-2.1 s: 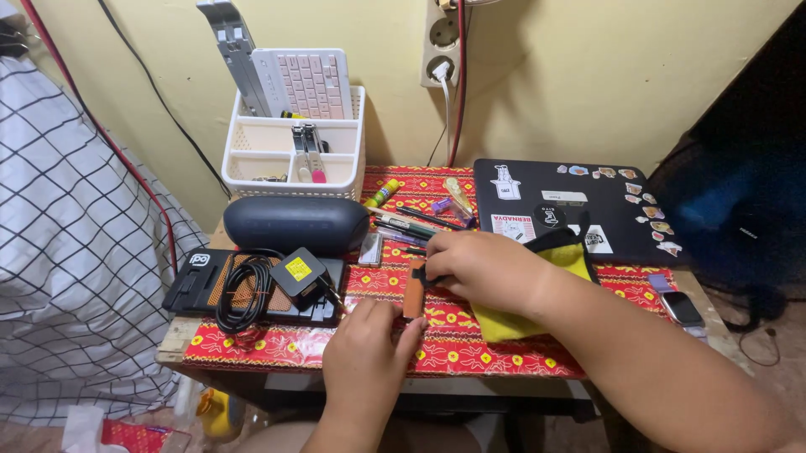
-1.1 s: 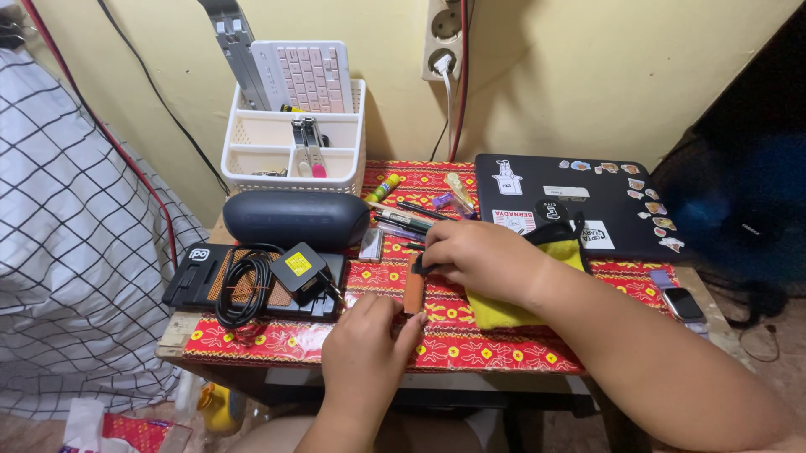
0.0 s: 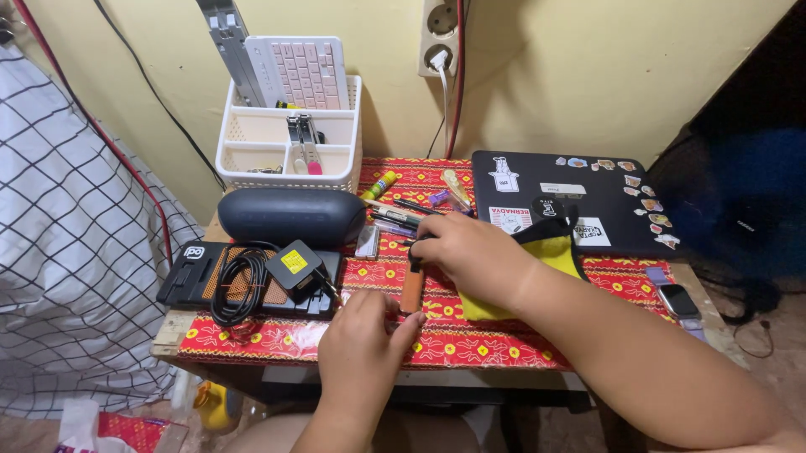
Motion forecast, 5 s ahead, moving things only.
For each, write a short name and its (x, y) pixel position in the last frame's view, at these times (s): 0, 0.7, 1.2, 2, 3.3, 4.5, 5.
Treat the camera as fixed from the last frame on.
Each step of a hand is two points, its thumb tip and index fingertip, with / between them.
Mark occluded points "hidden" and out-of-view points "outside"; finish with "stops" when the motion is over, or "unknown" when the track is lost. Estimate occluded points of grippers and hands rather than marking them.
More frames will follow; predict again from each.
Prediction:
yellow cleaning cloth with black trim: (535, 267) (505, 312) (535, 266) (507, 320) (506, 331) (508, 328) (505, 322)
slim orange-brown vape device: (412, 287) (410, 297) (416, 287) (409, 309) hidden hidden (411, 299)
right hand: (435, 264)/(417, 257) (416, 281)/(408, 285) (431, 260)/(422, 255) (426, 301)/(411, 297) (421, 321)/(413, 318) (422, 313)/(409, 298) (420, 293)/(411, 285)

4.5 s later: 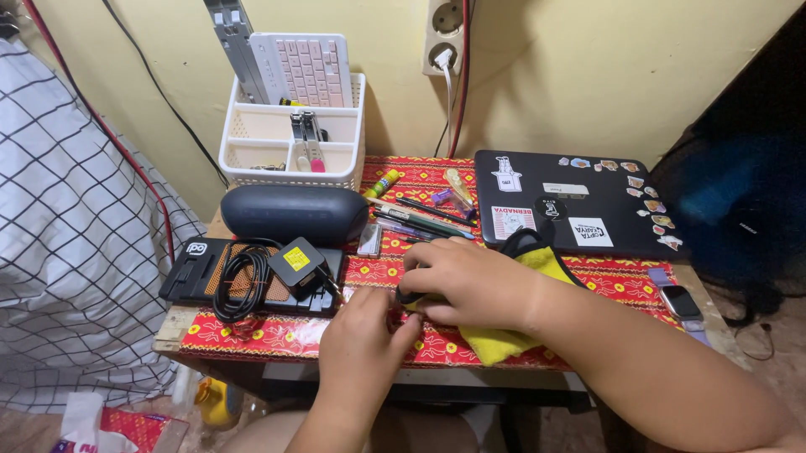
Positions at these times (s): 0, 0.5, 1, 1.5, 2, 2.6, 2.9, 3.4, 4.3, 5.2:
yellow cleaning cloth with black trim: (510, 327) (507, 321) (516, 310) (506, 326) (508, 291) (503, 319) (496, 303) (497, 309) (492, 311) (499, 293)
slim orange-brown vape device: hidden (413, 298) (416, 290) (418, 286) (420, 283) (412, 299) (416, 289) (413, 298) (411, 302) (417, 287)
right hand: (424, 311)/(411, 296) (423, 292)/(413, 283) (421, 278)/(418, 269) (415, 304)/(411, 297) (435, 249)/(428, 240) (413, 287)/(403, 280) (420, 266)/(411, 257) (416, 277)/(404, 270) (415, 287)/(401, 281) (427, 253)/(418, 247)

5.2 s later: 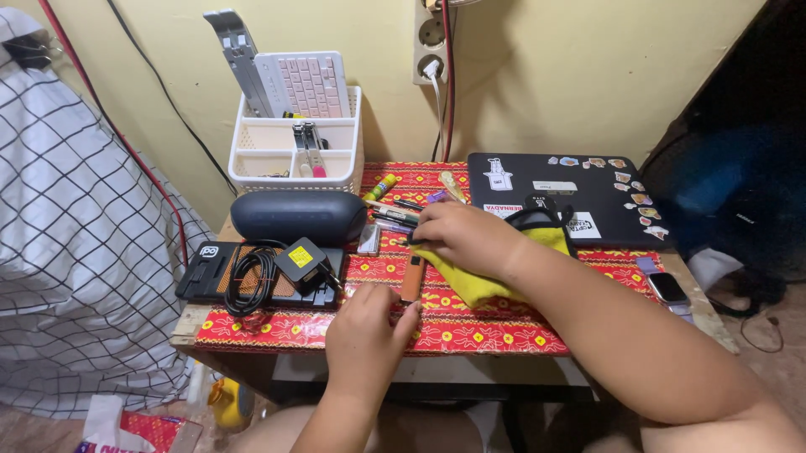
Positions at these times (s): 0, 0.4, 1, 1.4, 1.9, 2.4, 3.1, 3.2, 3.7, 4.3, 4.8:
left hand: (414, 307)/(389, 314) (413, 308)/(392, 309) (414, 308)/(390, 311) (412, 310)/(389, 311) (410, 310)/(390, 304) (408, 310)/(390, 307) (409, 309)/(390, 305) (409, 309)/(390, 307) (415, 306)/(395, 298) (408, 309)/(391, 305) (409, 309)/(390, 306)
right hand: (422, 247)/(414, 243) (410, 275)/(400, 269) (414, 264)/(407, 260) (414, 267)/(403, 264) (419, 252)/(410, 247) (418, 254)/(411, 247) (415, 265)/(411, 251) (420, 270)/(409, 260) (426, 248)/(417, 240) (418, 265)/(408, 256) (427, 248)/(417, 238)

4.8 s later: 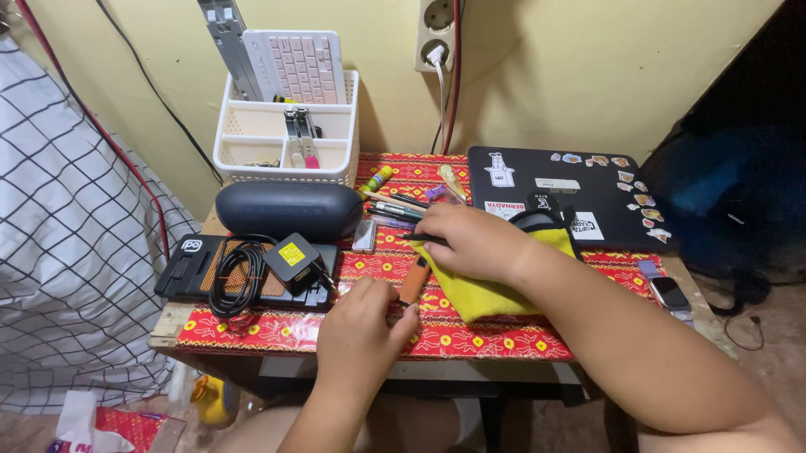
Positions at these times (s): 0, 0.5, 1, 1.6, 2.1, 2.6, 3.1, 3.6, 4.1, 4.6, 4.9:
yellow cleaning cloth with black trim: (497, 284) (492, 296) (488, 312) (488, 305) (498, 285) (491, 294) (489, 315) (495, 308) (489, 311) (489, 313) (490, 303)
slim orange-brown vape device: (416, 279) (411, 287) (410, 290) (408, 293) (415, 279) (412, 284) (410, 287) (408, 289) (405, 296) (403, 302) (409, 289)
right hand: (427, 247)/(416, 236) (433, 265)/(405, 257) (426, 291)/(396, 283) (414, 277)/(398, 270) (430, 248)/(419, 238) (425, 262)/(413, 253) (408, 296)/(400, 281) (413, 280)/(409, 271) (409, 292)/(398, 276) (409, 298)/(399, 283) (416, 278)/(407, 265)

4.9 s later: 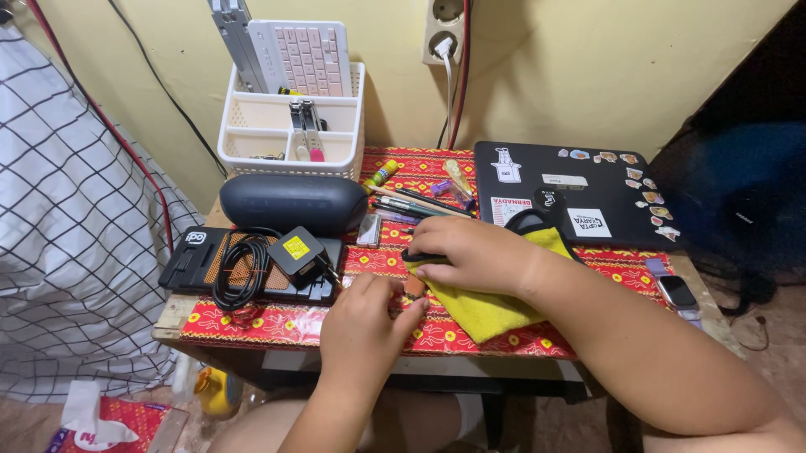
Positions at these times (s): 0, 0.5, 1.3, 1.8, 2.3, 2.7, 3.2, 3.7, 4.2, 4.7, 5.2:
yellow cleaning cloth with black trim: (496, 299) (494, 303) (497, 309) (500, 312) (503, 288) (503, 303) (514, 281) (503, 299) (502, 320) (513, 284) (505, 291)
right hand: (422, 273)/(412, 259) (416, 276)/(408, 262) (418, 285)/(413, 273) (419, 290)/(410, 277) (429, 255)/(425, 248) (418, 273)/(413, 264) (434, 242)/(436, 233) (420, 269)/(418, 258) (410, 295)/(411, 287) (431, 246)/(432, 238) (425, 255)/(422, 246)

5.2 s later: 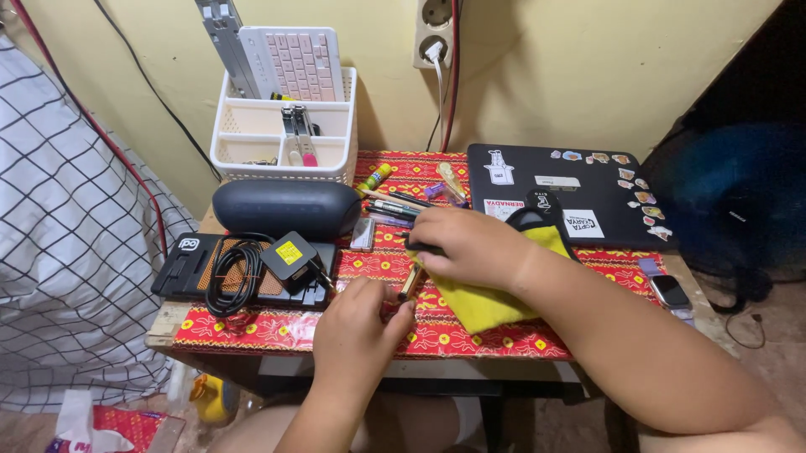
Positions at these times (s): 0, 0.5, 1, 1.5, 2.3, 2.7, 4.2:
yellow cleaning cloth with black trim: (499, 293) (489, 318) (494, 309) (495, 298) (496, 286) (501, 271) (504, 287)
right hand: (419, 258)/(415, 249) (402, 293)/(396, 285) (406, 277)/(404, 269) (410, 263)/(406, 252) (418, 245)/(418, 235) (432, 217)/(432, 211) (424, 248)/(424, 234)

